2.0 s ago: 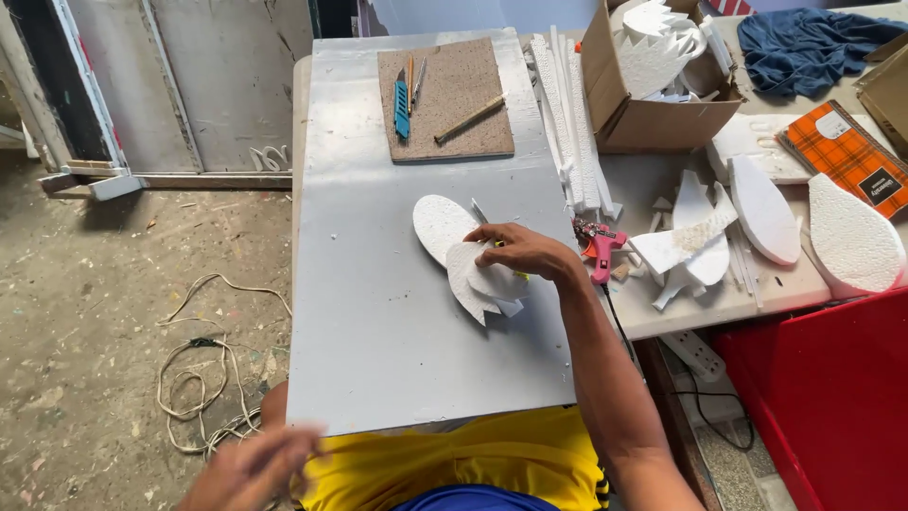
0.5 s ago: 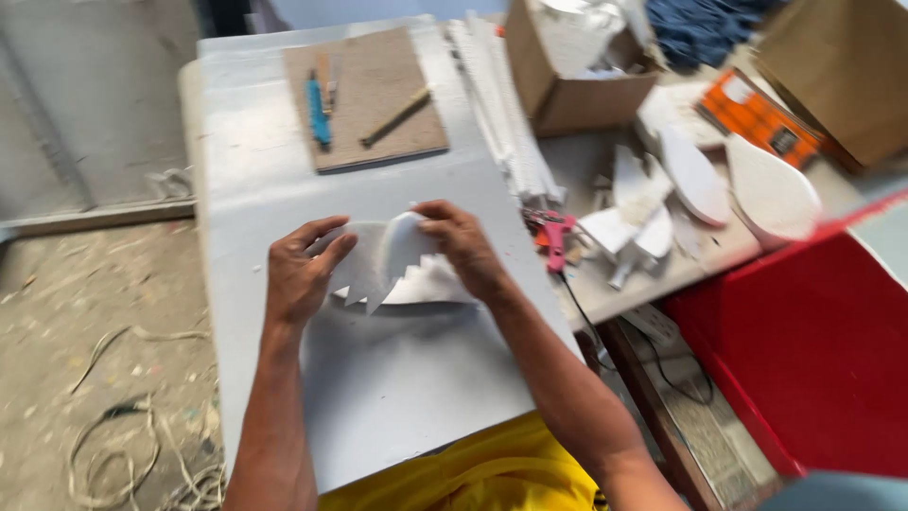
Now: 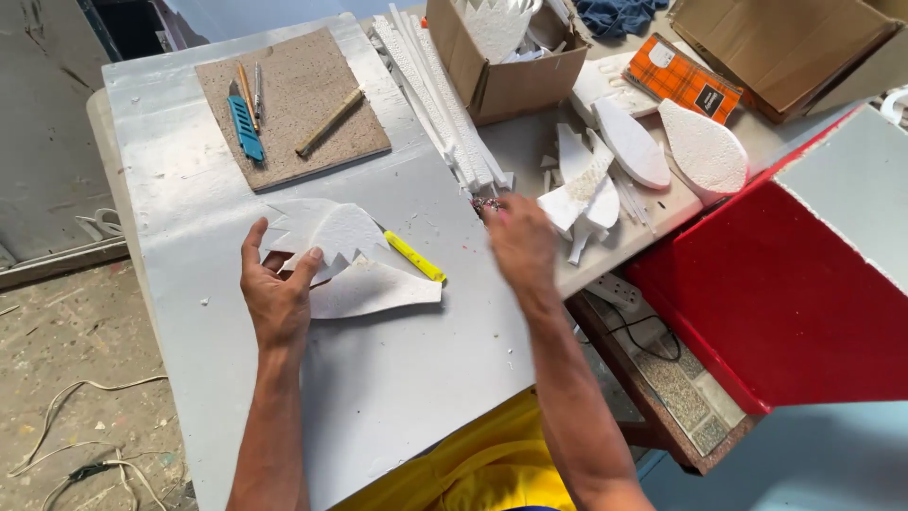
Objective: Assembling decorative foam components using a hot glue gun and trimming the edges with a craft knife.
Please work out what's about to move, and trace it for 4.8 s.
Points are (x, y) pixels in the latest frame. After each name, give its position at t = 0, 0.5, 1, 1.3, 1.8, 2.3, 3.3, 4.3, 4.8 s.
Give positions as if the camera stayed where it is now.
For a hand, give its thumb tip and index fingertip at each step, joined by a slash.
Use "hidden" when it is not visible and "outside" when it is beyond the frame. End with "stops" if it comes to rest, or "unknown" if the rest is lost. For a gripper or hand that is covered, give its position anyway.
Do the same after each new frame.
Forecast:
pink hot glue gun: (490, 209) (511, 189) (325, 240) (325, 240) (329, 245) (303, 244) (513, 196) (552, 201) (547, 195)
left hand: (307, 254)/(256, 226) (309, 243)/(261, 198) (309, 221)/(301, 217) (317, 223)/(301, 203) (333, 220)/(324, 219) (295, 214)/(302, 223) (518, 194)/(504, 170) (545, 204)/(532, 182) (543, 198)/(522, 173)
right hand: (485, 209)/(497, 205) (512, 216)/(525, 219) (356, 244)/(377, 251) (362, 238)/(373, 235) (371, 244)/(376, 269) (448, 272)/(450, 290) (582, 207)/(578, 219) (652, 193)/(647, 189) (633, 192)/(647, 195)

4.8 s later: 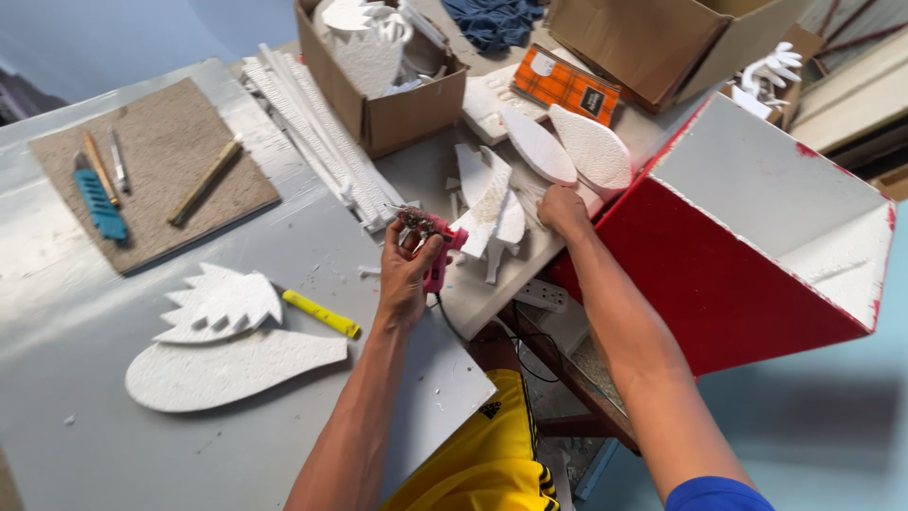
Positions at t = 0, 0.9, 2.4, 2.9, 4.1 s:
pink hot glue gun: (437, 238) (245, 299) (184, 325) (193, 324) (180, 327)
long translucent glue stick: hidden (281, 273) (249, 295) (254, 295) (264, 283)
left hand: (439, 238)/(415, 213) (235, 300)/(211, 289) (180, 322)/(153, 312) (193, 323)/(167, 314) (172, 329)/(150, 318)
right hand: (539, 201)/(553, 202) (294, 281)/(274, 272) (271, 299)/(256, 291) (255, 309)/(234, 290) (308, 310)/(307, 307)

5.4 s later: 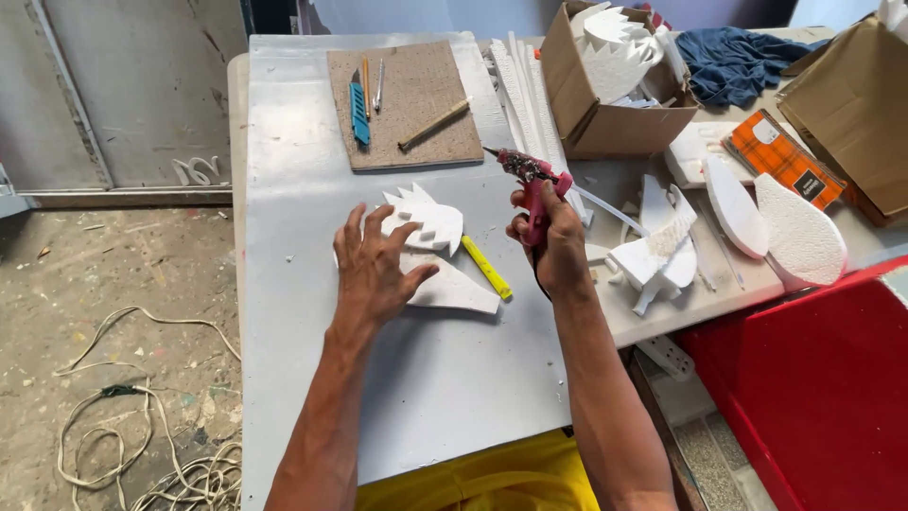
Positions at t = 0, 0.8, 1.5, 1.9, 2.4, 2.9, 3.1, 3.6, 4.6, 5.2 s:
pink hot glue gun: (536, 180) (540, 221) (532, 255) (491, 258) (500, 237) (575, 156) (506, 191) (492, 191) (482, 196) (468, 206)
large serrated foam wing: (411, 207) (411, 207) (422, 225) (407, 227) (409, 225) (425, 260) stops
small serrated foam wing: (437, 227) (437, 227) (388, 231) (378, 225) (394, 256) (401, 244) (407, 240) (407, 219) (391, 207) (414, 210)
oval foam body with narrow neck: (433, 284) (469, 307) (465, 313) (471, 309) (485, 276) (563, 205) stops
long translucent glue stick: (607, 209) (626, 247) (603, 321) (522, 342) (535, 290) (613, 225) (583, 208) (561, 227) (553, 236) (529, 239)
left hand: (435, 269)/(414, 228) (429, 270)/(408, 223) (364, 241)/(395, 218) (364, 246)/(377, 191) (377, 276)/(388, 220) (394, 269)/(390, 218) (402, 268)/(397, 217) (414, 247)/(377, 202) (378, 223)/(370, 223) (400, 230)/(388, 229)
right hand: (551, 181)/(527, 180) (529, 230)/(529, 219) (529, 266)/(529, 242) (475, 282)/(500, 235) (498, 251)/(513, 210) (560, 173)/(600, 139) (485, 199)/(486, 186) (467, 199)/(468, 193) (451, 210)/(460, 196) (444, 213)/(451, 203)

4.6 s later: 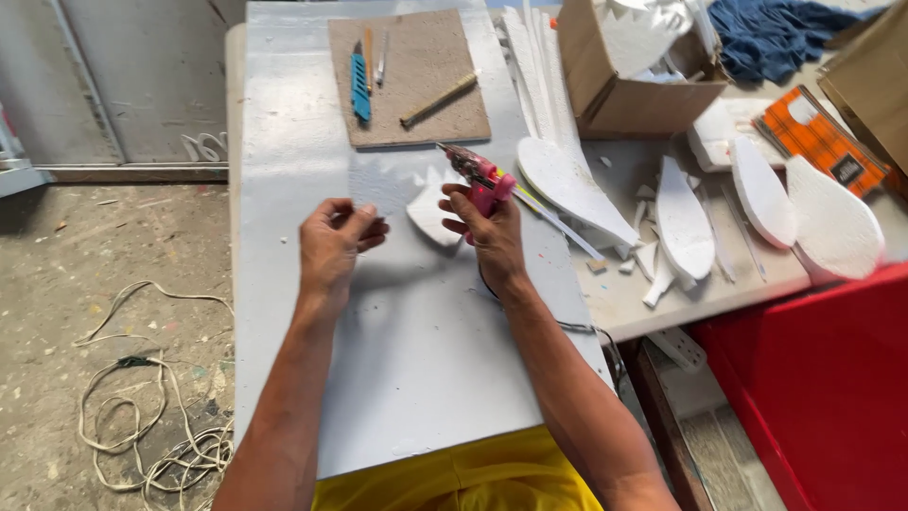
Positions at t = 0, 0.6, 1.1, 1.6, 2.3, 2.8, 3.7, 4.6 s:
pink hot glue gun: (482, 179) (468, 189) (476, 183) (466, 192) (491, 183) (463, 191) (505, 183) (468, 187)
large serrated foam wing: (430, 210) (430, 210) (430, 210) (430, 210) (401, 240) (374, 225) (386, 204) (384, 203)
small serrated foam wing: (379, 192) (396, 192) (417, 206) (418, 223) (432, 217) (415, 229) (410, 237) (401, 234)
long translucent glue stick: (558, 224) (532, 226) (548, 217) (546, 219) (572, 222) (544, 222) (573, 227) (528, 222)
left hand: (372, 207)/(364, 207) (395, 214)/(384, 212) (412, 228)/(389, 222) (400, 220)/(388, 215) (379, 236)/(380, 220) (410, 241)/(404, 198) (385, 227)/(365, 200) (363, 228)/(353, 183)
right hand: (448, 194)/(459, 179) (441, 196)/(451, 186) (451, 190)/(452, 192) (438, 223)/(453, 190) (456, 208)/(475, 170) (428, 218)/(446, 187) (472, 188)/(485, 174) (425, 212)/(462, 166)

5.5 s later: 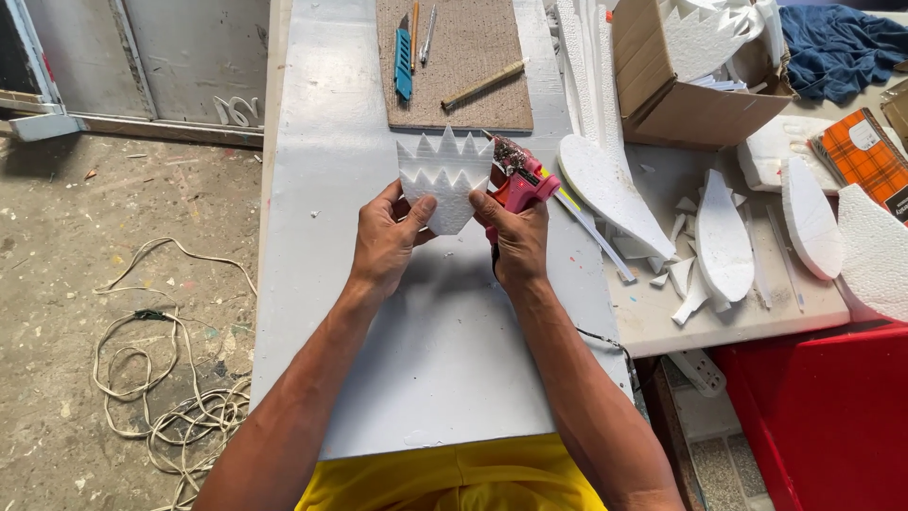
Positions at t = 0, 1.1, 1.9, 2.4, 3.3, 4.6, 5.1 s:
left hand: (437, 194)/(425, 170) (432, 198)/(422, 180) (437, 201)/(421, 174) (441, 205)/(424, 179) (434, 197)/(426, 182) (433, 195)/(422, 190) (433, 196)/(422, 191)

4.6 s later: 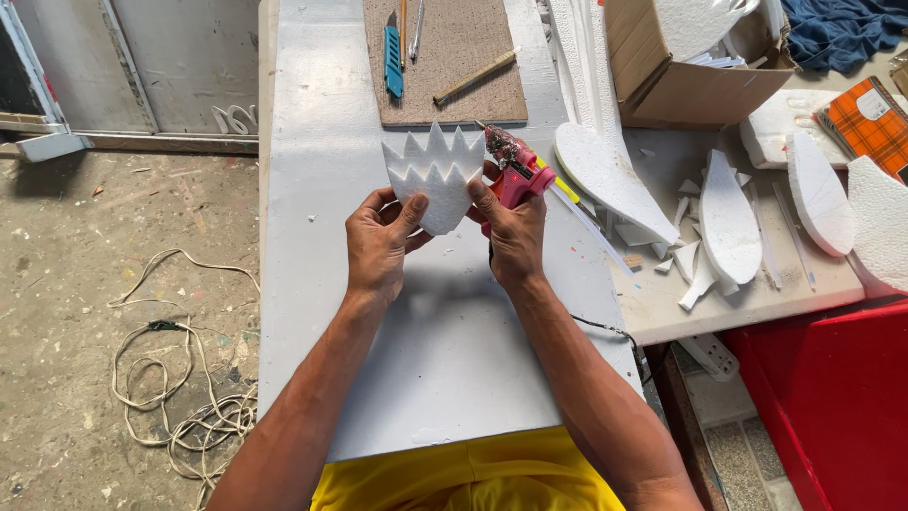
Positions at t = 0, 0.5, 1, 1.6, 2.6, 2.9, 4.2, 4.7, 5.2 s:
pink hot glue gun: (519, 168) (520, 168) (520, 167) (503, 180) (573, 227) (510, 223) (481, 209) (506, 208) (501, 216)
large serrated foam wing: (433, 149) (434, 150) (432, 150) (426, 170) (433, 228) stops
long translucent glue stick: (593, 229) (595, 231) (594, 228) (578, 219) (681, 248) (617, 232) (575, 204) (601, 203) (597, 209)
left hand: (425, 191)/(415, 187) (425, 192)/(415, 187) (425, 193)/(415, 189) (415, 208)/(362, 164) (434, 213)/(434, 203) (434, 190)/(438, 188) stops
right hand: (472, 179)/(497, 154) (470, 176)/(497, 148) (473, 178)/(499, 150) (454, 189)/(484, 164) (574, 219)/(573, 226) (502, 222)/(513, 228) (470, 202)/(484, 216) (496, 204)/(509, 213) (490, 210)/(502, 219)

